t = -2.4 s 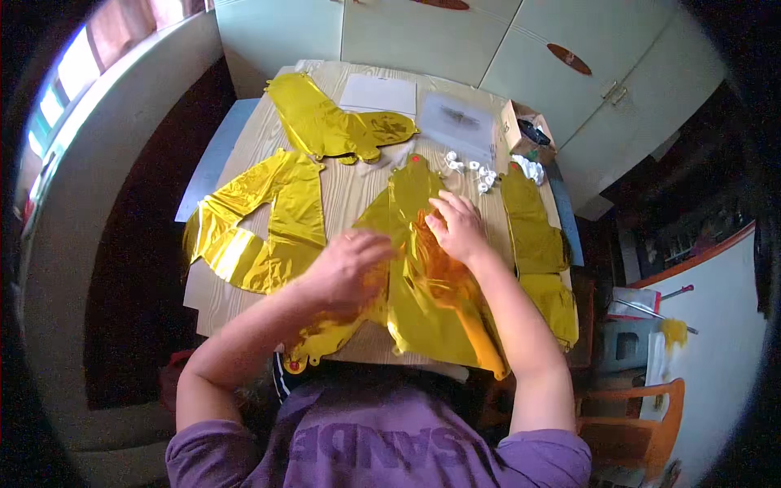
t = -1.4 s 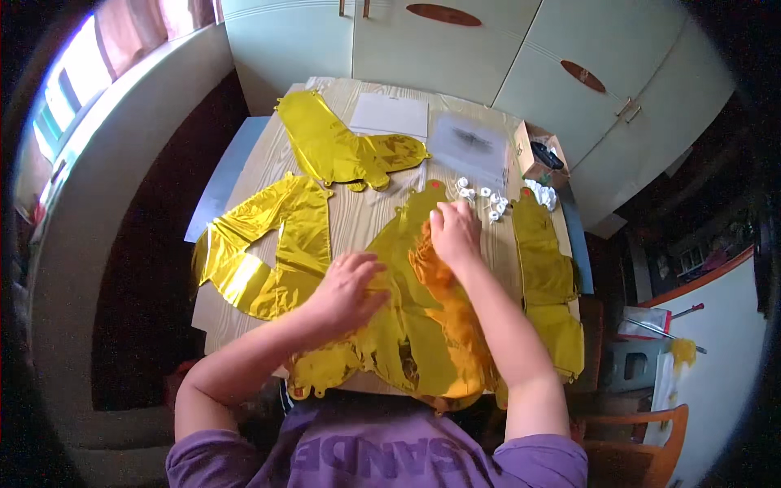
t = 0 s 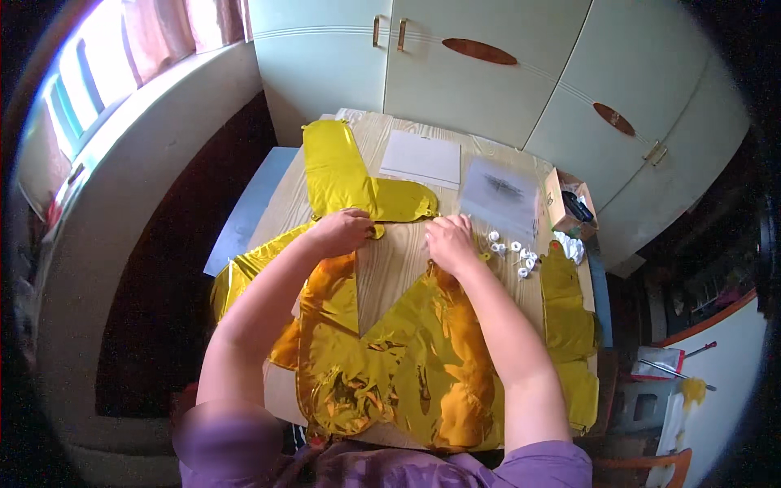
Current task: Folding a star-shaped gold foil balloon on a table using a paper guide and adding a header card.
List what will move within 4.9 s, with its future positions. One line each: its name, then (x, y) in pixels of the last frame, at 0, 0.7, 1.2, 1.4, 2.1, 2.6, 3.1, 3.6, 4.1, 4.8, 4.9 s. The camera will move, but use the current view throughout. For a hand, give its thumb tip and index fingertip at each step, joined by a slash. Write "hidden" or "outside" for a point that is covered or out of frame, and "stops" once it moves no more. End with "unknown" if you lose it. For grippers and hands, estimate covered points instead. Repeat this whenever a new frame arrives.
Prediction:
L-shaped gold foil balloon: (351, 187) (347, 182) (347, 181) (349, 185) (348, 185) (347, 177) (340, 144) (332, 144) (299, 66) (474, 288) (472, 316)
left hand: (365, 236)/(369, 231) (363, 217)/(355, 216) (361, 216)/(362, 210) (364, 235)/(374, 227) (365, 223)/(362, 216) (363, 204)/(352, 202) (326, 142)/(326, 149) (311, 118)/(311, 120) (285, 39)/(282, 36) (390, 364)/(403, 330) (378, 399)/(392, 375)
right hand: (427, 235)/(428, 229) (380, 242)/(379, 236) (381, 225)/(378, 218) (382, 222)/(381, 214) (382, 226)/(380, 213) (376, 237)/(378, 233) (374, 242)/(377, 230) (370, 240)/(359, 219) (352, 234)/(354, 204) (538, 277)/(543, 261) (563, 331)/(564, 320)

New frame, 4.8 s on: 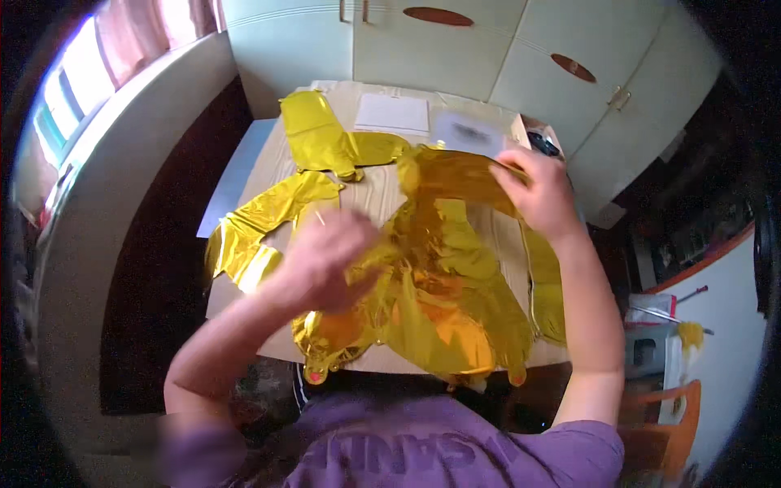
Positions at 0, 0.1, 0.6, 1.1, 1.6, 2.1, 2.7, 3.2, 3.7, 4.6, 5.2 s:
L-shaped gold foil balloon: (445, 201) (446, 220) (425, 270) (432, 270) (430, 270) (433, 274) (438, 261) (436, 262) (441, 260) (434, 261) (435, 260)
left hand: (376, 269)/(383, 227) (370, 323)/(381, 294) (374, 314)/(377, 298) (393, 282)/(399, 264) (406, 306)/(417, 285) (401, 306)/(415, 285) (416, 319)/(432, 293) (430, 329)/(445, 309) (426, 332)/(449, 305) (419, 326)/(444, 306) (429, 312)/(450, 290)
right hand: (498, 174)/(499, 160) (530, 216)/(527, 201) (451, 366)/(448, 357) (453, 359)/(450, 346) (447, 380)/(449, 358) (485, 386)/(470, 389) (493, 365)/(493, 357) (499, 362)/(498, 359) (447, 361)/(458, 352) (462, 354)/(463, 327) (456, 359)/(455, 329)

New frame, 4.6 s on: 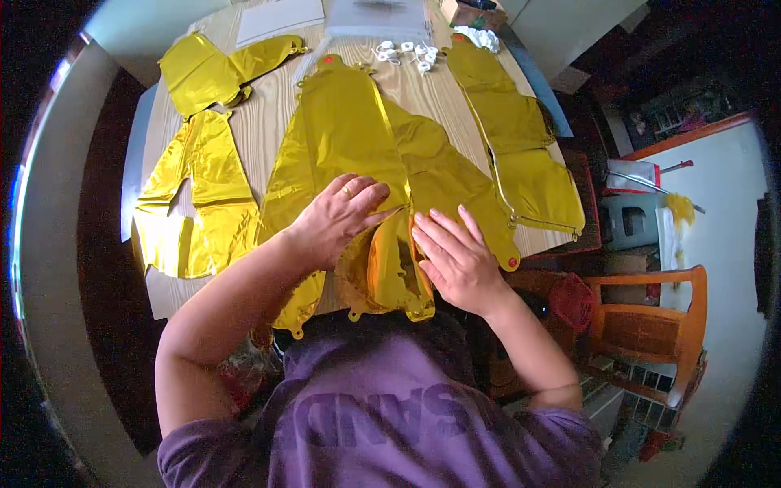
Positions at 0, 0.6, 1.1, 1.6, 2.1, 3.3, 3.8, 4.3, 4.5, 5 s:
L-shaped gold foil balloon: (362, 156) (365, 154) (370, 158) (367, 160) (339, 123) stops
left hand: (364, 240)/(388, 209) (370, 221)/(388, 188) (392, 241)/(419, 208) (391, 241)/(416, 204) (364, 199)/(372, 167) (368, 206)/(374, 170) (330, 193)/(334, 175) (331, 203)/(335, 176) (329, 200)/(331, 177) (365, 185)/(373, 153)
right hand: (425, 263)/(417, 229) (421, 269)/(408, 234) (430, 295)/(417, 263) (434, 292)/(420, 276) (434, 148)/(443, 130) (394, 168)/(380, 129) (394, 169)/(387, 130) (401, 160)/(388, 129) (399, 163)/(386, 127) (397, 170)/(382, 126)

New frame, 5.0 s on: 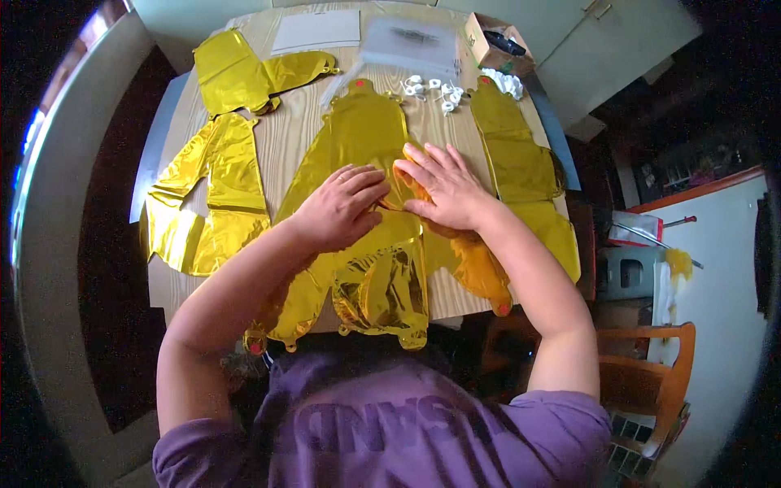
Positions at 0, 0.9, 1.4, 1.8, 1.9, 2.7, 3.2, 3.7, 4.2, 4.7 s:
large gold foil balloon: (384, 226) (391, 227) (393, 229) (380, 229) (372, 230) (369, 235) (368, 230) (361, 231) (347, 232) (362, 233)
left hand: (376, 216)/(388, 186) (377, 219)/(389, 187) (376, 219)/(388, 188) (365, 218)/(383, 184) (366, 217)/(384, 185) (369, 197)/(382, 177) (403, 174)/(412, 154) (405, 174)/(413, 154) (291, 269)/(255, 222) (350, 282)/(351, 201)
right hand: (409, 205)/(401, 160) (482, 257)/(499, 233) (492, 254)/(500, 251) (367, 294)/(364, 276) (405, 248)/(404, 229) (412, 237)/(410, 196) (411, 238)/(408, 194) (418, 292)/(416, 240) (406, 257)/(406, 229) (407, 258)/(400, 226)

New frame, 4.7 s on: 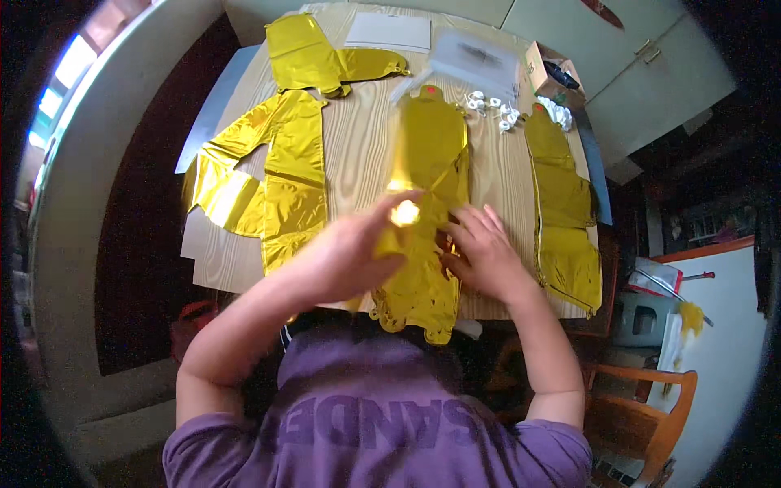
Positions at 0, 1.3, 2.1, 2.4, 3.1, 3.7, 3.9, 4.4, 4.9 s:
left hand: (398, 264)/(414, 190) (392, 223)/(401, 189) (396, 143)/(399, 120) (400, 222)/(408, 175) (415, 233)/(411, 179) (418, 236)/(414, 181) (417, 235)/(414, 180) (407, 207)/(410, 161) (396, 146)/(391, 115)
right hand: (448, 257)/(447, 226) (391, 290)/(386, 262) (376, 292)/(382, 253) (449, 270)/(455, 231) (452, 259)/(453, 222) (459, 245)/(455, 213) (434, 256)/(431, 225) (398, 289)/(391, 256) (399, 296)/(387, 260)

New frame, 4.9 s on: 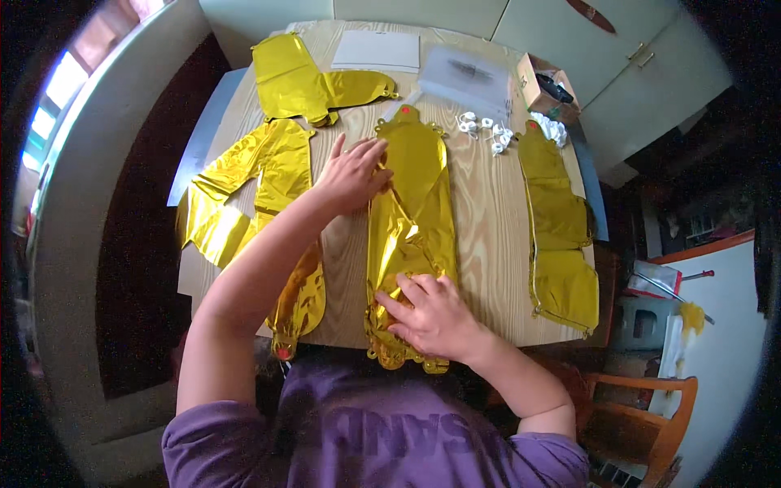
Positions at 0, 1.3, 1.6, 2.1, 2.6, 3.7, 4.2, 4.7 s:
large gold foil balloon: (412, 238) (415, 202) (415, 202) (415, 202) (415, 202) (415, 202) (414, 320) (416, 344)
FALL header card: (377, 50) (377, 50) (372, 50) (372, 39) (371, 45) (400, 251) (414, 262) (416, 287)
left hand: (386, 175)/(380, 142) (421, 289)/(415, 232) (419, 288)/(415, 233) (423, 287)/(417, 232) (421, 284)/(413, 229) (347, 362)/(349, 330) (369, 325)/(390, 282) (377, 341)/(398, 318)
right hand: (394, 330)/(380, 296) (387, 70)/(395, 58) (397, 69)/(398, 70) (390, 56)/(390, 55) (395, 62)/(398, 64) (463, 334)/(444, 340) (448, 357)/(444, 343) (445, 388)/(441, 377)

